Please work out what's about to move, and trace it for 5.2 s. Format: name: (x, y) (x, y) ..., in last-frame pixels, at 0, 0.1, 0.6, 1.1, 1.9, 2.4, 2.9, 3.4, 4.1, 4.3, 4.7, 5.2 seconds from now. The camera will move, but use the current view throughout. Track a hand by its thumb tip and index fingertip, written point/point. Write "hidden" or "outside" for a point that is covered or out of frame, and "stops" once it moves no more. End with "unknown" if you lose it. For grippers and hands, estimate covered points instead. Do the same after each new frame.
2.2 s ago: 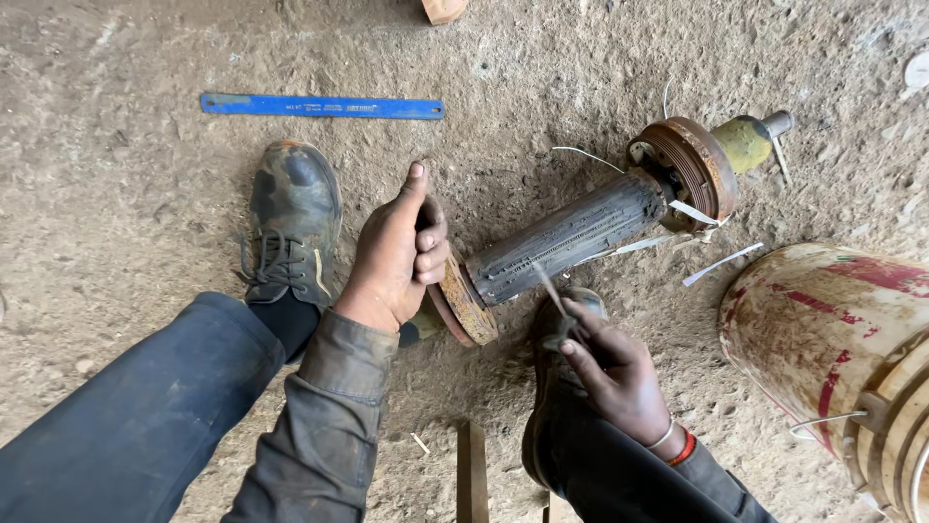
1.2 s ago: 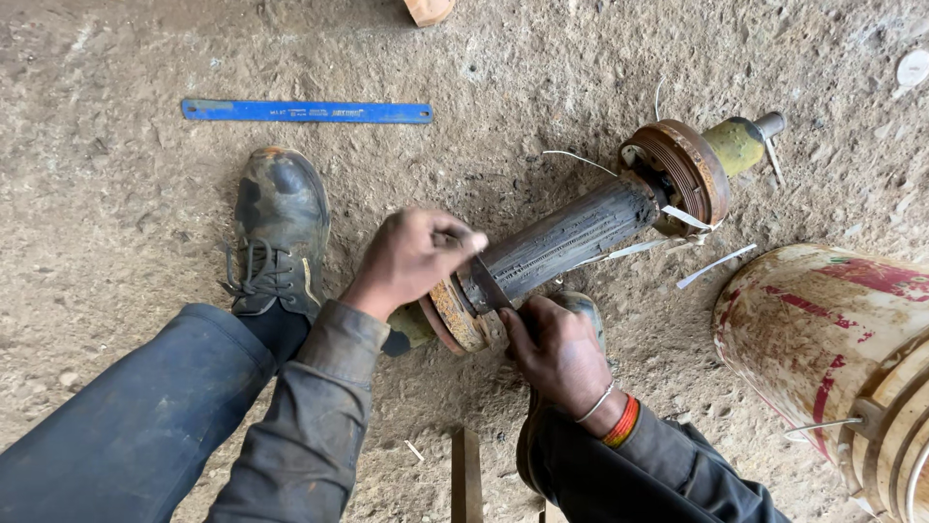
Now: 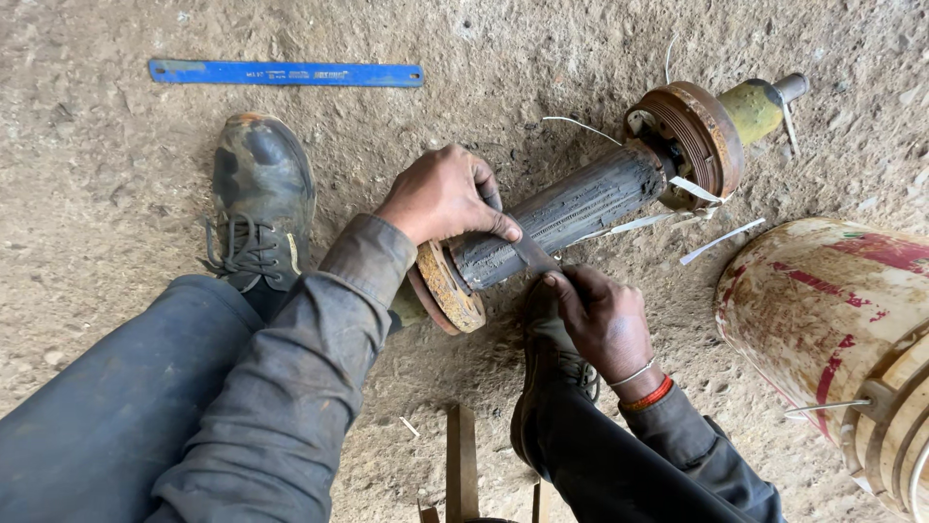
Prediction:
metal rotor shaft with rusty end rings: (553, 216) (553, 216) (553, 216) (553, 216) (553, 216) (649, 171) (625, 209) (664, 211) (652, 223) (652, 223) (652, 223) (557, 242)
pointed steel scraper blade: (546, 267) (551, 262) (567, 255) (604, 235) (709, 256) (727, 265) (713, 281) (701, 273) (690, 219) (668, 201) (619, 217) (630, 205)
left hand: (532, 241)/(501, 216) (538, 235)/(506, 210) (547, 229)/(516, 201) (593, 207)/(556, 174) (618, 82)/(600, 157) (706, 191)/(658, 140) (698, 175)/(683, 151) (688, 183)/(677, 157) (634, 119)/(617, 133) (589, 86)/(588, 144) (494, 154)/(495, 207) (472, 222)/(465, 227)
right hand: (550, 279)/(560, 276) (556, 277)/(567, 273) (573, 270)/(579, 269) (606, 247)/(609, 253) (722, 269)/(694, 270) (750, 280)/(707, 299) (738, 292)/(697, 301) (708, 290)/(701, 264) (679, 267)/(701, 222) (661, 257)/(678, 207) (628, 284)/(639, 223) (628, 265)/(639, 212)

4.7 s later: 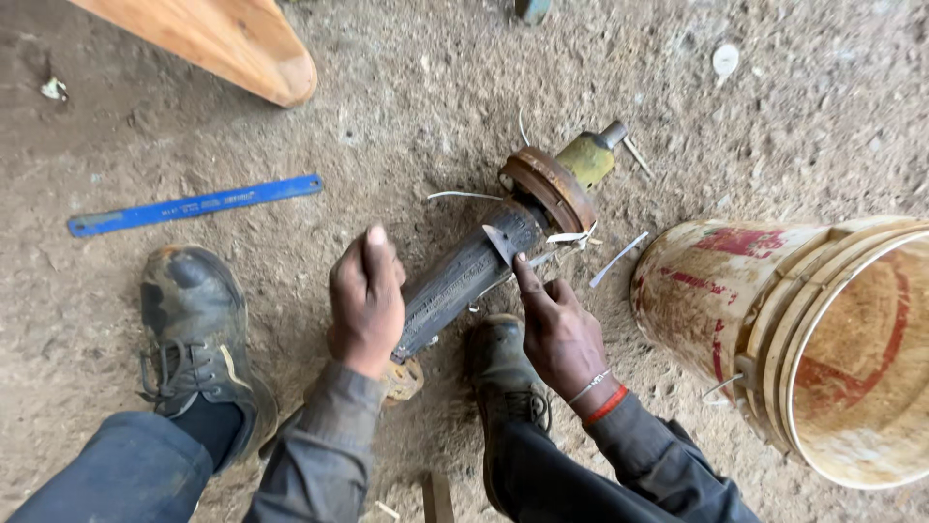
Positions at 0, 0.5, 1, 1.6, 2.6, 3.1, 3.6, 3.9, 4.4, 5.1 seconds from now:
metal rotor shaft with rusty end rings: (454, 288) (445, 287) (429, 290) (422, 296) (407, 294) (402, 300) (395, 300) (405, 297) stops
pointed steel scraper blade: (509, 254) (517, 243) (506, 252) (506, 253) (514, 251) (523, 257) (491, 232) (476, 248) (504, 246) (538, 284)
left hand: (380, 232)/(395, 271) (382, 286)/(382, 291) (358, 257)/(363, 284) (356, 287)/(353, 315) (353, 293)/(349, 305) (348, 293)/(347, 308) (345, 296)/(343, 305) (349, 292)/(349, 303) (355, 291)/(354, 303) (348, 292)/(346, 302)
right hand: (533, 306)/(524, 256) (530, 290)/(523, 247) (524, 292)/(524, 245) (523, 305)/(513, 265) (520, 259)/(508, 277) (527, 270)/(532, 291) (524, 272)/(507, 225) (513, 301)/(487, 246) (507, 248)/(499, 275) (542, 297)/(548, 330)

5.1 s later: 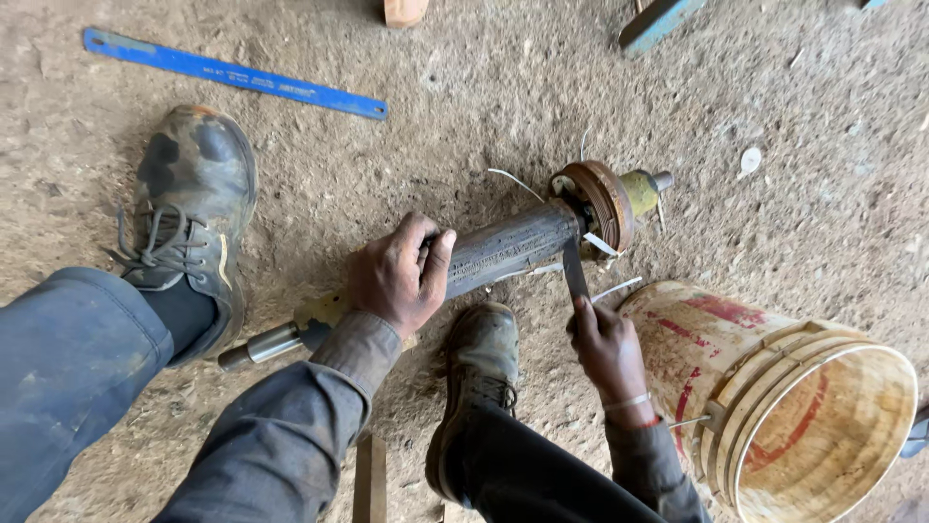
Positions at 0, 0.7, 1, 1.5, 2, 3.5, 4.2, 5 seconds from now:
pointed steel scraper blade: (578, 288) (549, 247) (558, 252) (554, 257) (541, 259) (573, 251) (554, 244) (531, 254)
left hand: (448, 231)/(434, 240) (453, 227)/(440, 244) (456, 229)/(443, 246) (457, 229)/(443, 247) (454, 198)/(435, 224) (435, 194)/(422, 223) (447, 194)/(433, 215) (448, 190)/(434, 217)
right hand: (581, 300)/(570, 331) (554, 293)/(572, 253) (546, 294)/(557, 262) (532, 296)/(546, 262) (530, 293)/(540, 260) (580, 254)/(571, 267) (538, 278)/(562, 235) (518, 288)/(537, 245)

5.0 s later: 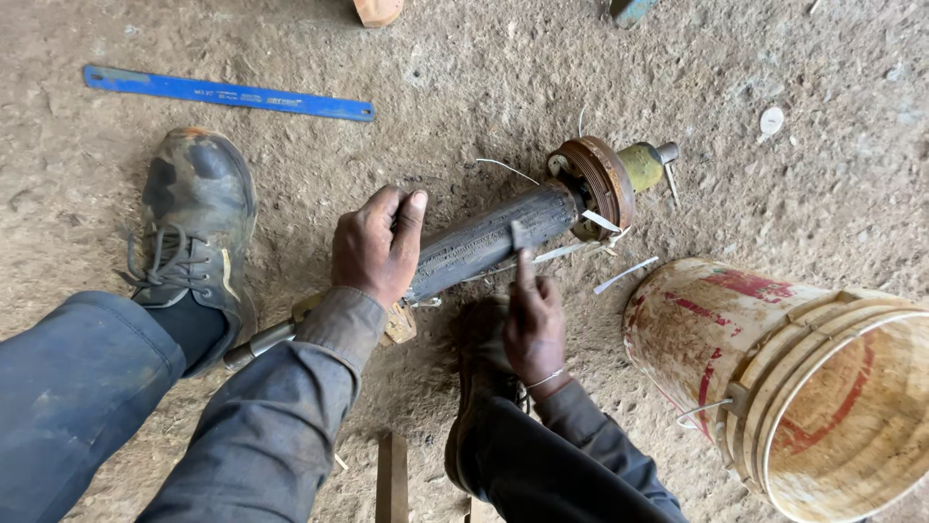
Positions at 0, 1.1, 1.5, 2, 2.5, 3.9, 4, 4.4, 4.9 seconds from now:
pointed steel scraper blade: (520, 244) (544, 238) (456, 280) (486, 253) (529, 237) (469, 245) (453, 255) (436, 273) (422, 302)
left hand: (422, 188)/(415, 215) (421, 188)/(408, 222) (421, 187)/(414, 217) (419, 186)/(413, 214) (415, 184)/(409, 210) (412, 193)/(405, 222) (412, 194)/(404, 226) (395, 192)/(397, 216) (396, 219)/(394, 245)
right hand: (510, 281)/(524, 235) (535, 273)/(547, 230) (480, 325)/(465, 278) (486, 306)/(494, 259) (519, 278)/(532, 232) (487, 304)/(480, 252) (476, 316)/(463, 263) (447, 312)/(442, 265) (421, 304)/(446, 325)

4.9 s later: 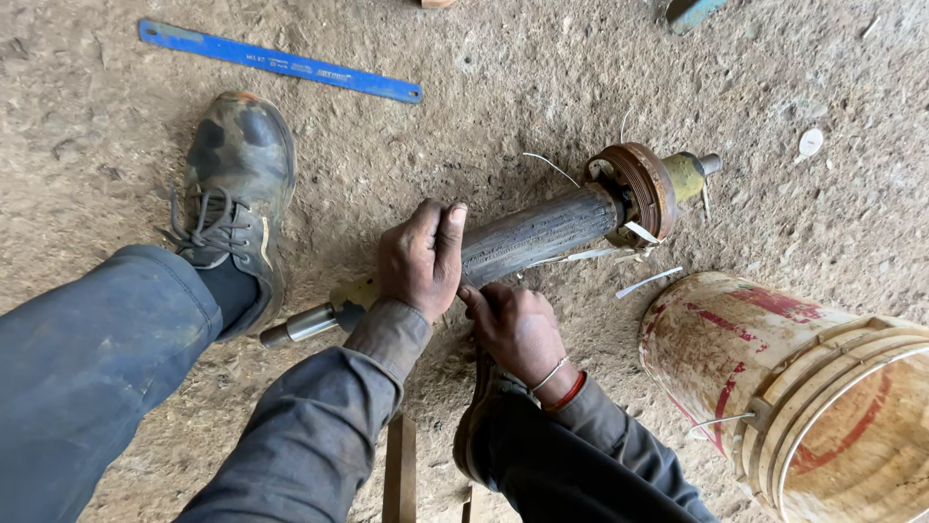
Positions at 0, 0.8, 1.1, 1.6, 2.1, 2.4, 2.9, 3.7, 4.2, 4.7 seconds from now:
pointed steel scraper blade: (464, 291) (592, 216) (535, 244) (467, 277) (512, 283) (515, 281) (519, 280) (551, 258) (525, 249) (495, 277)
right hand: (464, 293)/(484, 315) (588, 256)/(603, 223) (537, 282)/(541, 247) (482, 309)/(478, 286) (520, 302)/(523, 310) (522, 301)/(520, 300) (529, 294)/(533, 301) (563, 274)/(566, 279) (527, 302)/(531, 257) (497, 298)/(504, 310)

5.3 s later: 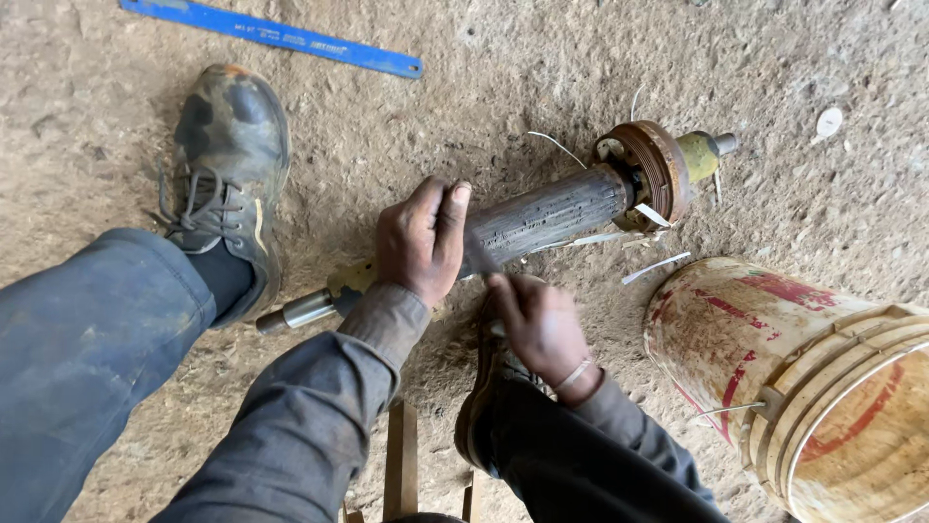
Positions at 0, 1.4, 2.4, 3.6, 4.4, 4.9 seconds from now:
metal rotor shaft with rusty end rings: (525, 224) (526, 215) (526, 218) (529, 226) (551, 247) (549, 241)
pointed steel scraper blade: (485, 264) (575, 233) (578, 204) (592, 288) (565, 322) (505, 290)
left hand: (463, 184)/(454, 213) (460, 179)/(452, 208) (465, 180)/(457, 204) (467, 232)/(468, 254) (462, 194)/(457, 221) (468, 195)/(456, 220)
right hand: (508, 277)/(509, 303) (586, 248)/(580, 279) (576, 256)/(585, 214) (590, 312)/(623, 253) (572, 336)/(561, 352) (515, 302)/(530, 328)

